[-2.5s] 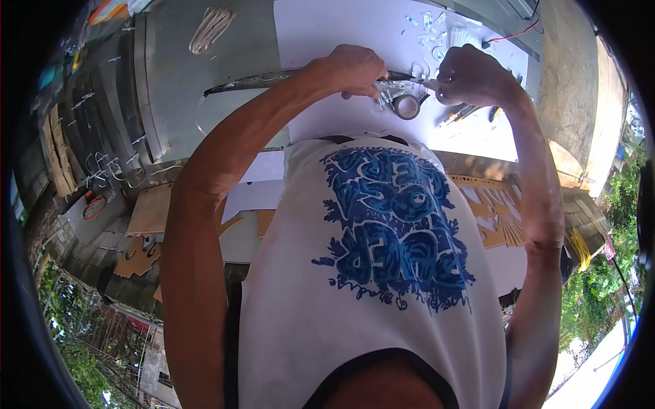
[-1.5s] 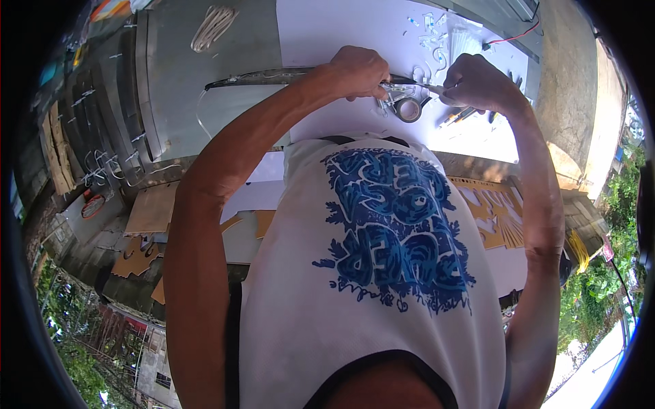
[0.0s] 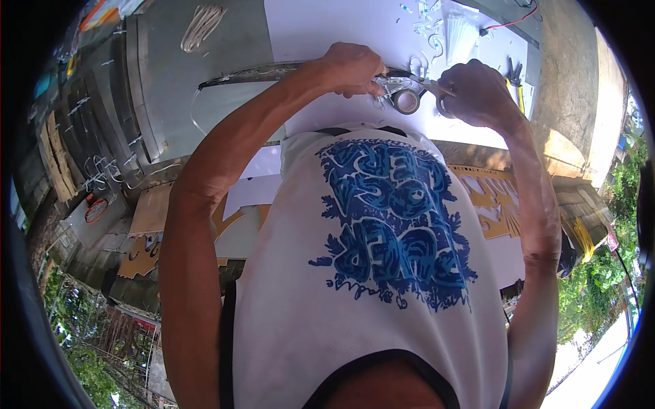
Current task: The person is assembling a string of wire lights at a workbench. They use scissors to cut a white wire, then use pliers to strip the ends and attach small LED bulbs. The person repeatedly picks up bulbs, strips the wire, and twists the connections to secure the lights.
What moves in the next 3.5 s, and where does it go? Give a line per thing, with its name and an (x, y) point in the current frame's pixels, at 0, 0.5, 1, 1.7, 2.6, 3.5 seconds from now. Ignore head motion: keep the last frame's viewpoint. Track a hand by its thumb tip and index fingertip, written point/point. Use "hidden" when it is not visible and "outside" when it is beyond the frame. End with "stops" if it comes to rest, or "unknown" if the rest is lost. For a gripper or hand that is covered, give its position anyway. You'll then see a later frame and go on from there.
scissors: (434, 88) (433, 87) (431, 97) (426, 102) (430, 103) (435, 104)
right hand: (452, 100)/(455, 92) (445, 90)/(448, 86) (444, 104)/(445, 101) (441, 112)/(445, 106) (452, 114)/(453, 114) (446, 113)/(450, 111)

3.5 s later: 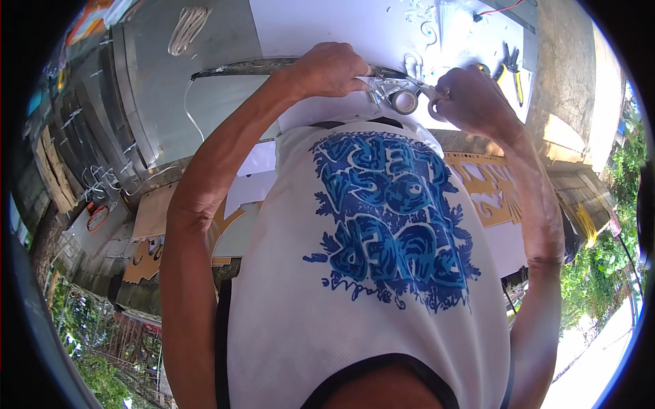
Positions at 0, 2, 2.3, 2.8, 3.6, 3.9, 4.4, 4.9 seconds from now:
scissors: (430, 93) (477, 78) stops
left hand: (364, 85)/(376, 71) (367, 86)/(366, 76) (368, 86)/(368, 77) (366, 83)/(368, 77) (371, 89)/(369, 82) (373, 90)/(369, 83) (373, 91)/(371, 83) (370, 89)/(375, 82)
right hand: (442, 101)/(446, 99) (407, 93)/(399, 75) (408, 97)/(399, 80) (403, 95)/(405, 92) (406, 96)/(405, 99) (409, 96)/(405, 98) (406, 90)/(403, 93) (432, 100)/(423, 90)

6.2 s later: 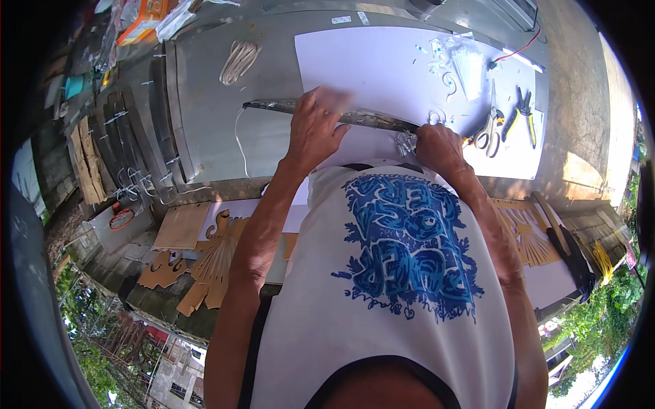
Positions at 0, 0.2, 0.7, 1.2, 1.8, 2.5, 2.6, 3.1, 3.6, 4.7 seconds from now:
curved metal piece with LED lights: (346, 117) (340, 117) (342, 113) (345, 112) (409, 82) (409, 82) (409, 82) (409, 82) (354, 112) (430, 110)
thin white lead wire: (238, 140) (238, 140) (238, 140) (256, 121) (336, 110) (360, 125) (363, 131) (365, 102) (352, 69) (362, 73)
left hand: (347, 127)/(353, 95) (342, 130)/(344, 104) (291, 139)/(281, 124) (297, 128)/(290, 116) (337, 143)/(328, 133) (330, 114)/(333, 120) (329, 125)/(328, 128) (359, 107)/(359, 88) (359, 76)/(359, 74) (444, 81)/(444, 81)
right hand: (424, 140)/(422, 142) (424, 134)/(423, 136) (425, 130)/(426, 134) (440, 123)/(446, 125) (480, 126)/(480, 118) (403, 142)/(396, 136) (403, 140)/(399, 134) (368, 101)/(364, 99) (390, 130)/(383, 94) (452, 134)/(459, 118)

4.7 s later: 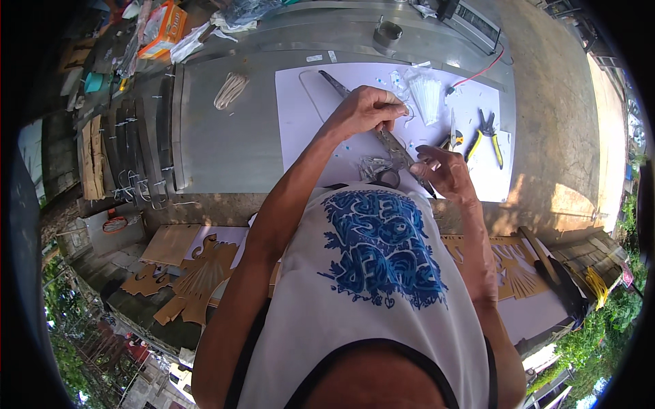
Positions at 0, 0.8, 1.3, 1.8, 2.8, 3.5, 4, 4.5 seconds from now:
thin white lead wire: (312, 100) (315, 104) (314, 104) (320, 98) (315, 96) (304, 83) (323, 95) (330, 99)
left hand: (402, 113)/(404, 113) (394, 136)/(394, 128) (392, 141)/(390, 133) (382, 139)/(382, 131) (394, 128)/(393, 123) (418, 97)/(414, 93) (434, 90)/(429, 89) (434, 93)/(431, 92)
right hand: (414, 165)/(422, 150) (406, 137)/(406, 138) (413, 144)/(414, 125) (395, 143)/(401, 138) (407, 131)/(403, 142) (451, 79)/(446, 78) (459, 82)/(453, 81) (458, 82)/(453, 82)

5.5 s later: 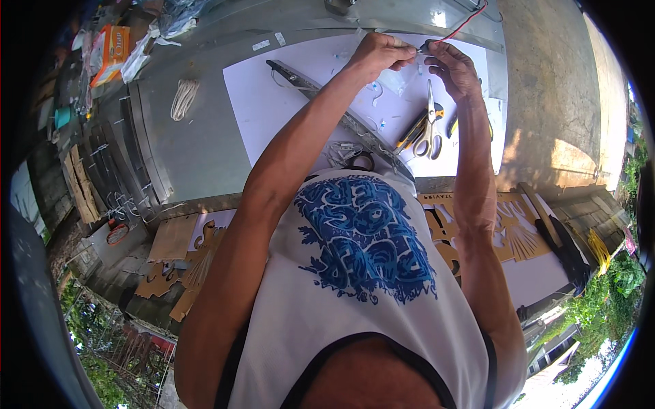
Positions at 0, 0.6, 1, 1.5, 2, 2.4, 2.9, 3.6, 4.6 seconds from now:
curved metal piece with LED lights: (350, 122) (350, 122) (350, 122) (350, 122) (350, 122) (350, 122) (350, 122) (300, 159) (140, 246)
thin white lead wire: (291, 87) (291, 89) (293, 89) (292, 88) (292, 88) (295, 87) (279, 82) (275, 118) hidden
left hand: (416, 51)/(414, 51) (417, 54)/(415, 52) (418, 56)/(416, 57) (415, 53)/(418, 54) (415, 53)/(418, 54) (416, 55)/(417, 55) (341, 71)/(339, 61) (281, 168)/(259, 144) (185, 255)/(173, 256)
right hand: (434, 47)/(429, 45) (436, 49)/(428, 46) (437, 52)/(429, 47) (436, 50)/(429, 46) (436, 49)/(430, 46) (439, 47)/(431, 44) (391, 102)/(390, 94) (344, 140)/(340, 142) (84, 146)/(89, 140)

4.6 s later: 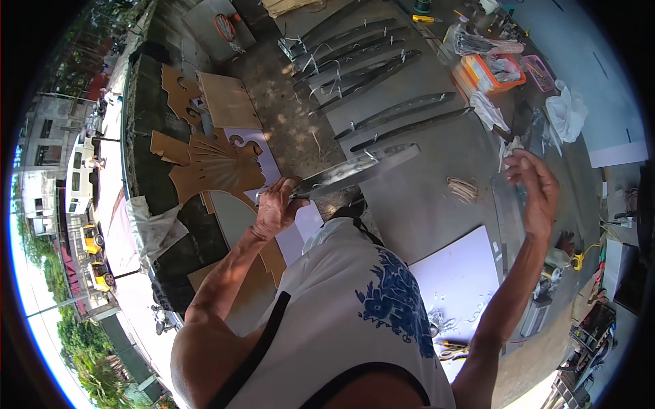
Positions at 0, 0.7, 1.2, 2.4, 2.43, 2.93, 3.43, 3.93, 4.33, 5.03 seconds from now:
curved metal piece with LED lights: (353, 171) (367, 87) (383, 90) (380, 80) stops
thin white lead wire: hidden (332, 80) (307, 124) stops
dark curved metal strip: (394, 111) (394, 111) (394, 111) (394, 111) (394, 111) (396, 112) (399, 113) (403, 96) (405, 112) (409, 110)
left hand: (310, 204)/(299, 183) (352, 111)/(342, 102) (366, 106)/(362, 103) (355, 117)/(351, 117) (352, 120)/(349, 119) (350, 141)/(347, 123) (361, 138)/(355, 125) (354, 126)/(351, 120) (365, 133)/(358, 125) (359, 148)/(361, 127)
right hand: (515, 163)/(507, 154) (469, 221)/(463, 216) (448, 234)/(443, 229) (408, 231)/(403, 226) (409, 232)/(404, 227) (406, 241)/(400, 238) (403, 234)/(397, 230) (415, 224)/(409, 221) (415, 222)/(409, 220) (411, 221)/(403, 220)

